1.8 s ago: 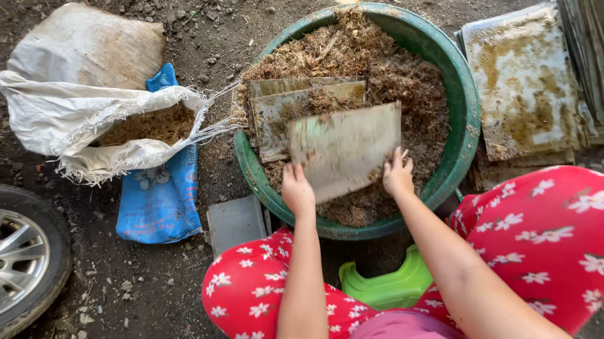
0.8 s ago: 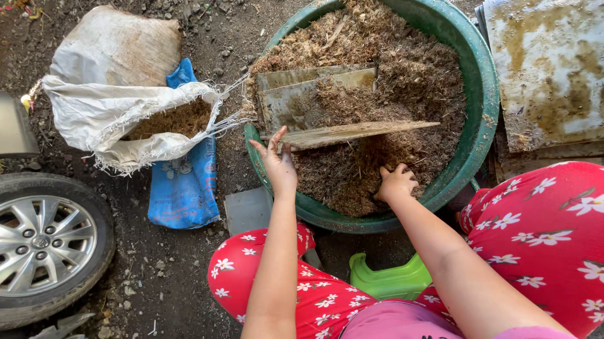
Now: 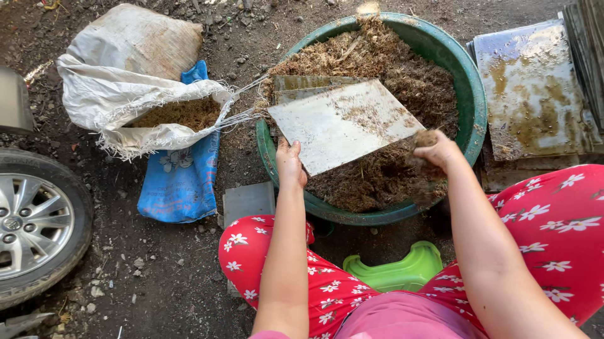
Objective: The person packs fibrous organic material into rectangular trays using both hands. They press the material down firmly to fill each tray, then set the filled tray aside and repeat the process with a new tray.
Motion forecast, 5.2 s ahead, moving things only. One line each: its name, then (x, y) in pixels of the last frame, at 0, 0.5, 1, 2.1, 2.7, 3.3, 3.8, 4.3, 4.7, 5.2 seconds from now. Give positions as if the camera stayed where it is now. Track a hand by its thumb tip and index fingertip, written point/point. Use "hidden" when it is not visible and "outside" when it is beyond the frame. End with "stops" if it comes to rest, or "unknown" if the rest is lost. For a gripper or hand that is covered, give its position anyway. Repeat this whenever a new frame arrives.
rectangular grey metal tray: (345, 124) (365, 161) (363, 171) (365, 162) (369, 152) (370, 161) (365, 156) (376, 158) (371, 155) (369, 155)
handful of brown fibrous material: (426, 140) (349, 174) (399, 157) (407, 159) (336, 147) (420, 135) (390, 132) (359, 164) (333, 149) (334, 156)
left hand: (299, 141)/(293, 127) (319, 175)/(317, 170) (322, 191)/(323, 192) (323, 175)/(322, 177) (328, 163)/(319, 155) (337, 177)/(324, 170) (327, 168)/(327, 159) (338, 165)/(348, 166) (331, 163)/(332, 160) (320, 165)/(330, 158)
right hand: (411, 154)/(424, 137) (342, 180)/(351, 151) (386, 152)/(388, 143) (403, 154)/(410, 144) (340, 137)/(337, 124) (408, 129)/(406, 114) (385, 136)/(393, 118) (356, 153)/(352, 145) (331, 150)/(326, 141) (332, 147)/(328, 139)

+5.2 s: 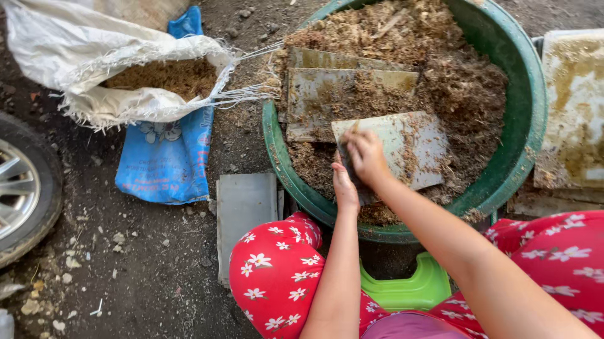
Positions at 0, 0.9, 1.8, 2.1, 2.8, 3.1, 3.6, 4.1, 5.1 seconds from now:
rectangular grey metal tray: (389, 155) (390, 150) (387, 150) (386, 150) (373, 155) (365, 166) (367, 167) (362, 139) (352, 154)
handful of brown fibrous material: (351, 155) (358, 173) (373, 183) (367, 199) (374, 158) hidden hidden hidden hidden
left hand: (333, 161)/(343, 151) (321, 159)/(346, 144) (329, 150)/(352, 149) (328, 149)/(347, 152) (333, 162)/(333, 161) (317, 181)/(316, 180) (314, 180)/(314, 183) (311, 163)/(308, 169) (306, 174)/(306, 180)
right hand: (350, 144)/(347, 134) (360, 182)/(361, 170) (371, 192)/(368, 185) (370, 203)/(363, 198) (373, 174)/(373, 161) (349, 167)/(346, 148) (435, 144)/(434, 122) (427, 184)/(442, 159) (417, 142)/(419, 126)

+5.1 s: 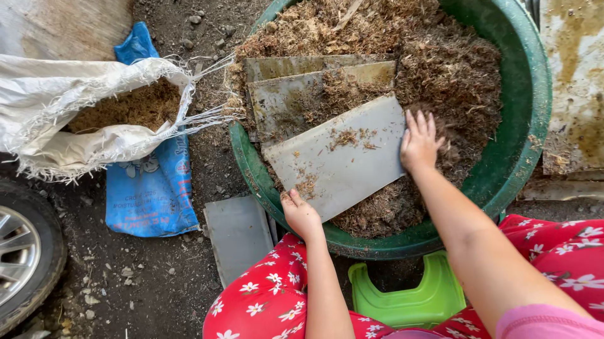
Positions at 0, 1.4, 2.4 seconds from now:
rectangular grey metal tray: (338, 158) (350, 167) (233, 157)
left hand: (292, 189)/(294, 194) (308, 187)/(305, 181) (176, 169)/(168, 156)
right hand: (408, 131)/(408, 112) (399, 121)/(400, 103) (412, 104)/(404, 78)

